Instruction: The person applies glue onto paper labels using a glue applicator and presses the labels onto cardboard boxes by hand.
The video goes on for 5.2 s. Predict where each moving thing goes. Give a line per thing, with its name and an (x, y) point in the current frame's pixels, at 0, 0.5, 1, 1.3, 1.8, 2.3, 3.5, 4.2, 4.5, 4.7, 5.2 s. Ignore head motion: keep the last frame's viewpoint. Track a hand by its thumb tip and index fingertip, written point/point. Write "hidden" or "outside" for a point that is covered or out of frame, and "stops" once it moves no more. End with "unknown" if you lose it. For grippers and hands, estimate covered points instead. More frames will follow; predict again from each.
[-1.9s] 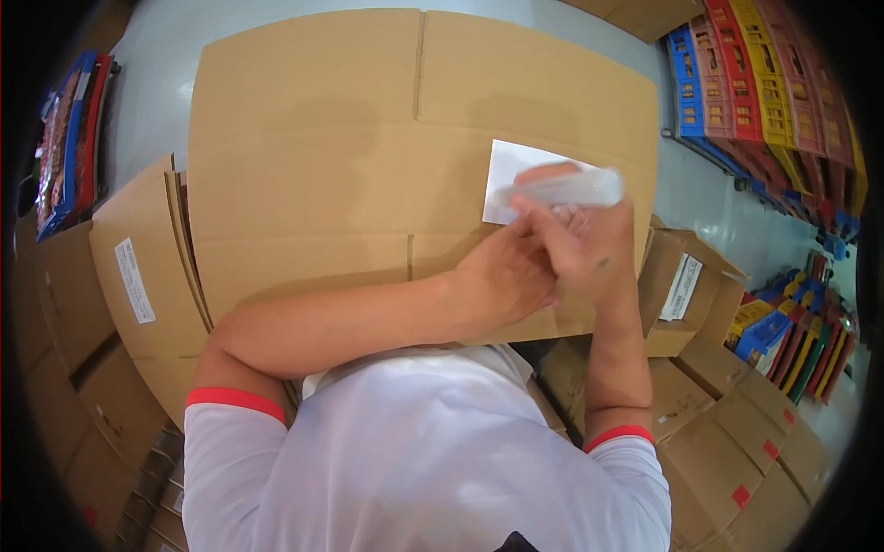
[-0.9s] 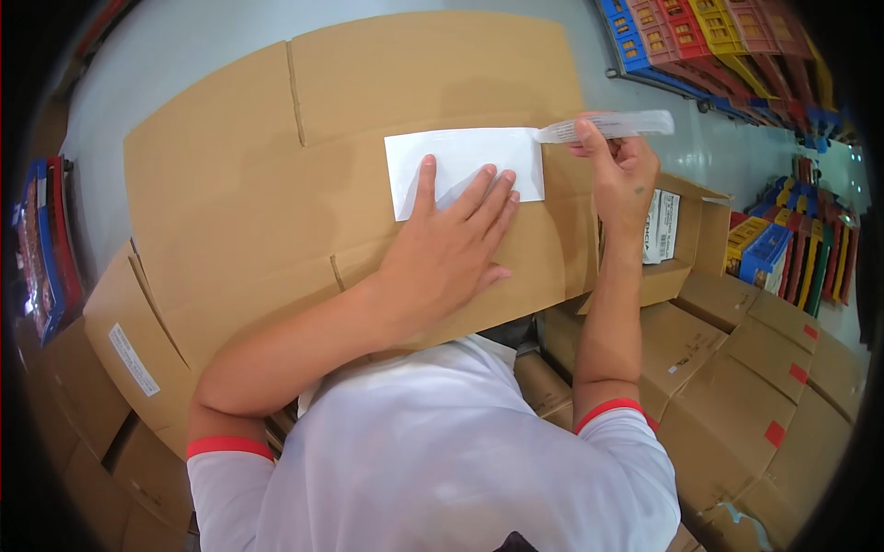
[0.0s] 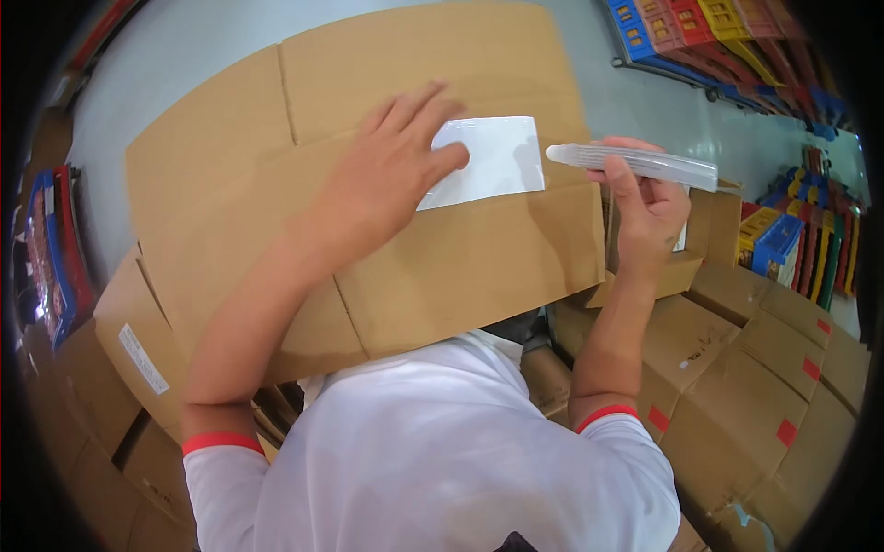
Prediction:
clear glue applicator tube: (633, 163) (449, 179) (606, 181) (635, 192) (655, 194) (520, 139) (619, 138) (567, 139) (567, 139) (582, 130) (507, 130)
white paper biscuit label: (472, 163) (462, 159) (462, 159) (472, 160) (448, 102) (290, 58) (424, 133) (471, 159) stops
left hand: (428, 172)/(445, 159) (409, 167)/(425, 154) (420, 173)/(428, 157) (428, 178)/(431, 159) (446, 135)/(419, 94) (212, 90)/(216, 24) (314, 132)/(316, 119) (408, 154)/(389, 146) (403, 153)/(391, 126) (400, 180)/(409, 124) (394, 179)/(393, 123)
right hand: (600, 156)/(601, 147) (405, 203)/(407, 185) (576, 179)/(582, 176) (616, 183)/(617, 169) (608, 188)/(610, 161) (466, 109)/(461, 118) (553, 125)/(556, 129) (549, 143)/(563, 142) (549, 139)/(567, 141) (571, 133)/(585, 117) (504, 149)/(511, 119)

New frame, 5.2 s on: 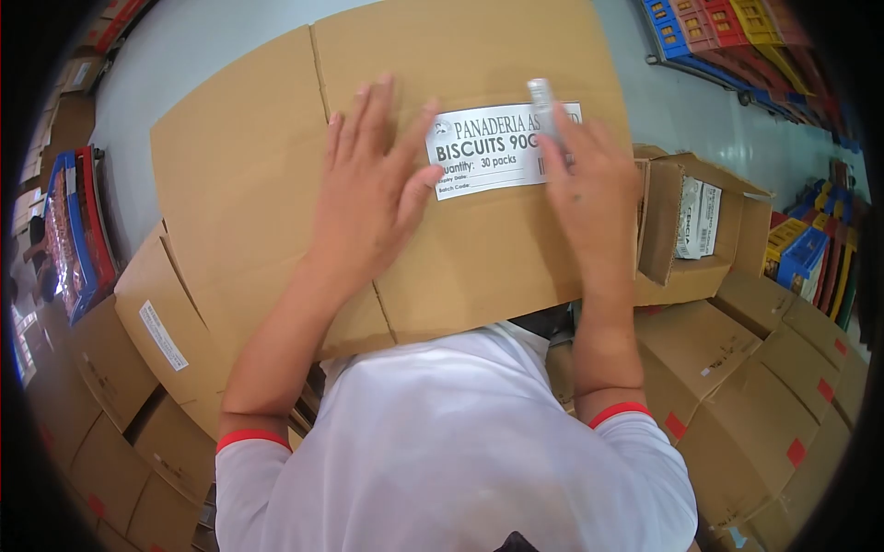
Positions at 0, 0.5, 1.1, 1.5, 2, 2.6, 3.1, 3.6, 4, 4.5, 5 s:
clear glue applicator tube: (548, 121) (584, 121) (639, 156) (654, 165) (644, 161) (574, 147) (566, 141) (745, 202) (682, 202) (673, 197) (627, 213)
white paper biscuit label: (507, 149) (507, 149) (507, 149) (507, 149) (506, 148) (131, 215) (176, 341) (162, 344) stops
flattened brown cardboard box: (367, 179) (367, 179) (367, 179) (367, 179) (347, 183) (166, 253) (213, 369) (180, 351) stops
left hand: (433, 164)/(433, 107) (428, 160)/(437, 107) (494, 206)/(489, 114) (587, 258)/(612, 186) (175, 247)/(171, 238) (143, 403)/(153, 393) (253, 460)/(268, 465) (143, 233)/(113, 215) (366, 117)/(374, 67) (358, 114)/(361, 71) (474, 176)/(513, 113)
right hand: (545, 140)/(553, 110) (579, 140)/(594, 112) (651, 134)/(640, 108) (674, 148)/(666, 113) (662, 149)/(663, 123) (590, 115)/(553, 77) (582, 105)/(549, 73) (748, 175)/(735, 156) (671, 202)/(684, 202) (663, 201)/(679, 201) (626, 206)/(635, 183)

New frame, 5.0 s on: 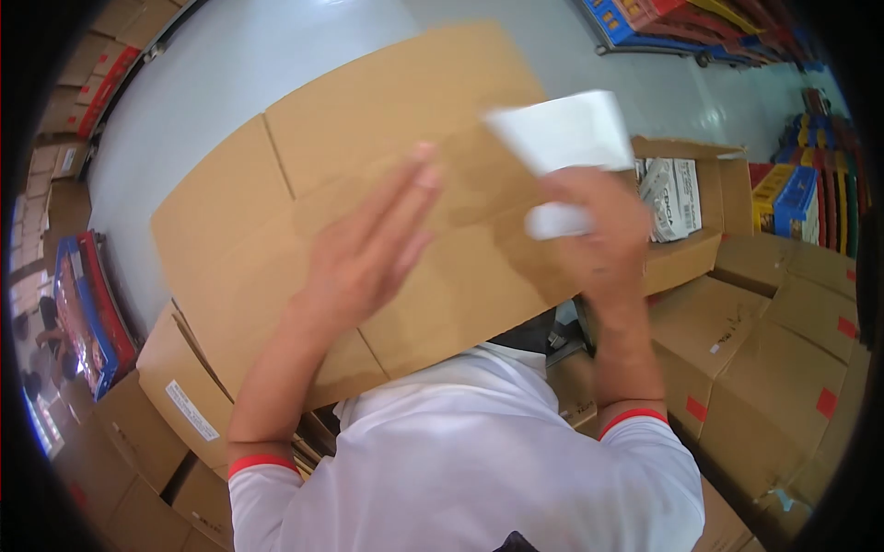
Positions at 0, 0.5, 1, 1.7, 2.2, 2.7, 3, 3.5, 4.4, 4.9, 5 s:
clear glue applicator tube: (559, 221) (582, 155) (485, 117) (400, 209) (397, 220) (399, 134) (510, 102) (555, 107) (478, 192) (490, 183) (532, 173)
white paper biscuit label: (566, 134) (444, 182) (438, 186) stops
left hand: (410, 224)/(420, 164) (383, 232)/(407, 211) (454, 275)/(452, 233) (478, 299)/(459, 262) (480, 296)/(466, 244) (487, 270)/(476, 221) (492, 267)/(485, 200) (490, 266)/(487, 196) (399, 202)/(396, 191) (402, 204)/(400, 191) (406, 207)/(400, 192)
right hand: (560, 214)/(559, 190) (619, 125)/(560, 135) (472, 112)/(464, 98) (376, 238)/(379, 223) (373, 244)/(379, 233) (371, 165)/(383, 150) (482, 112)/(489, 106) (527, 112)/(533, 102) (440, 216)/(443, 194) (456, 201)/(463, 191) (501, 186)/(509, 178)

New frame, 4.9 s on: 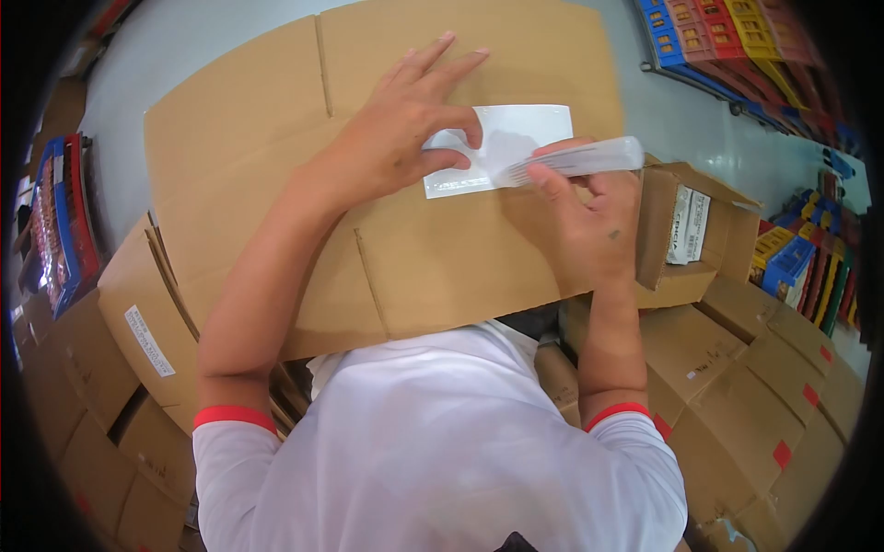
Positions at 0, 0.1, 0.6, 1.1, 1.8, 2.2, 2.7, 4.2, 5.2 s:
clear glue applicator tube: (572, 161) (608, 166) (667, 185) (673, 186) (609, 129) (624, 139) (604, 138) (598, 129) (649, 177)
white paper biscuit label: (497, 149) (497, 149) (510, 146) (495, 96) (408, 40) (519, 136) (517, 145) stops
left hand: (459, 154)/(464, 139) (463, 158)/(464, 140) (465, 170)/(474, 152) (472, 126)/(463, 96) (304, 34)/outside (451, 150)/(427, 141) (447, 152)/(425, 144) (437, 164)/(446, 102) (594, 230)/(615, 154)
right hand: (533, 168)/(539, 161) (574, 168)/(581, 162) (650, 175)/(650, 166) (635, 174)/(632, 153) (555, 90)/(546, 103) (600, 141)/(607, 145) (589, 140)/(598, 142) (591, 133)/(604, 120) (672, 159)/(659, 134)

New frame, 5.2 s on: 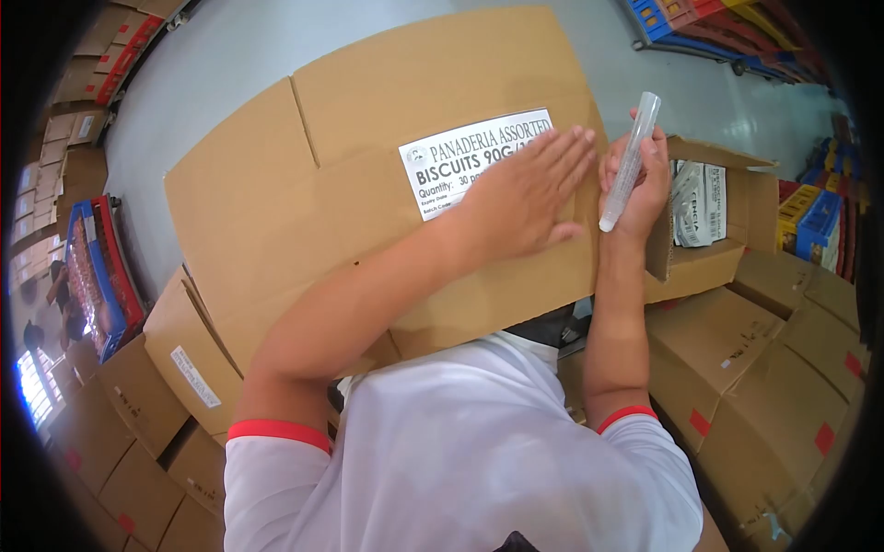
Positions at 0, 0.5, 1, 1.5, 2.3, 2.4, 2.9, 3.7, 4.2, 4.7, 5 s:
clear glue applicator tube: (630, 161) (614, 160) (618, 153) (518, 142) (768, 181) (733, 178) (667, 180) (662, 183) (673, 181) (760, 222) (525, 263)
white paper biscuit label: (478, 161) (478, 161) (392, 175) (192, 335) (194, 378) stops
white paper biscuit label: hidden hidden hidden hidden hidden hidden hidden hidden hidden (722, 180) (532, 166)
flattened brown cardboard box: (363, 208) (363, 208) (278, 246) (237, 370) (208, 398) stops
left hand: (583, 228)/(589, 146) (267, 253)/(218, 227) (159, 317)/(162, 312) (257, 467)/(270, 469) (170, 348)/(146, 345) (161, 309)/(139, 299) (263, 212)/(270, 186) (278, 205)/(283, 178) (280, 204)/(286, 178) (311, 197)/(310, 152) (466, 218)/(506, 183)
right hand: (648, 137)/(633, 113) (624, 138)/(624, 111) (640, 125)/(619, 78) (519, 103)/(493, 84) (741, 160)/(740, 165) (714, 169)/(720, 176) (654, 186)/(672, 178) (650, 190)/(667, 179) (662, 185)/(676, 180) (740, 195)/(748, 188) (513, 224)/(520, 210)

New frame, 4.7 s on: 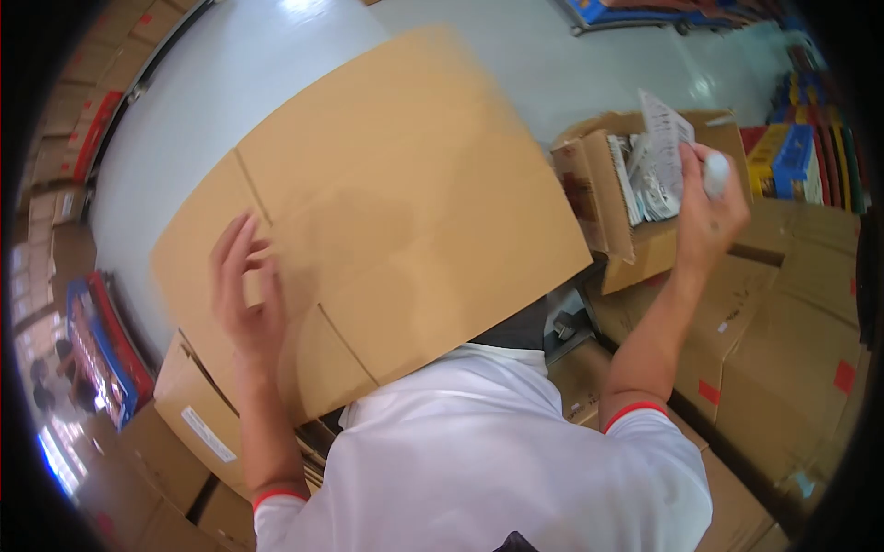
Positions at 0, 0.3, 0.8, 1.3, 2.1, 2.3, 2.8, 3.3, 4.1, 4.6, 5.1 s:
clear glue applicator tube: (716, 175) (459, 279) (490, 124) (426, 120) (355, 210) (330, 169) (366, 152) (422, 124) (514, 111) (548, 147) (403, 221)
white paper biscuit label: (667, 142) (458, 182) (419, 190) (412, 196) (415, 189) (415, 189) (415, 189) (415, 189) (415, 189) (412, 189) (376, 210)
left hand: (263, 256)/(251, 218) (397, 248)/(418, 209) (367, 245)/(381, 220) (456, 288)/(440, 232) (470, 297)/(451, 238) (469, 293)/(448, 234) (470, 276)/(446, 227) (468, 274)/(451, 215) (453, 247)/(437, 207) (380, 210)/(379, 197) (366, 221)/(376, 204)
right hand: (686, 152)/(693, 143) (443, 244)/(441, 231) (555, 92)/(468, 100) (409, 125)/(411, 106) (342, 237)/(339, 220) (319, 195)/(320, 183) (346, 173)/(349, 157) (400, 139)/(406, 127) (486, 123)/(491, 112) (520, 148)/(528, 127) (379, 247)/(378, 229)

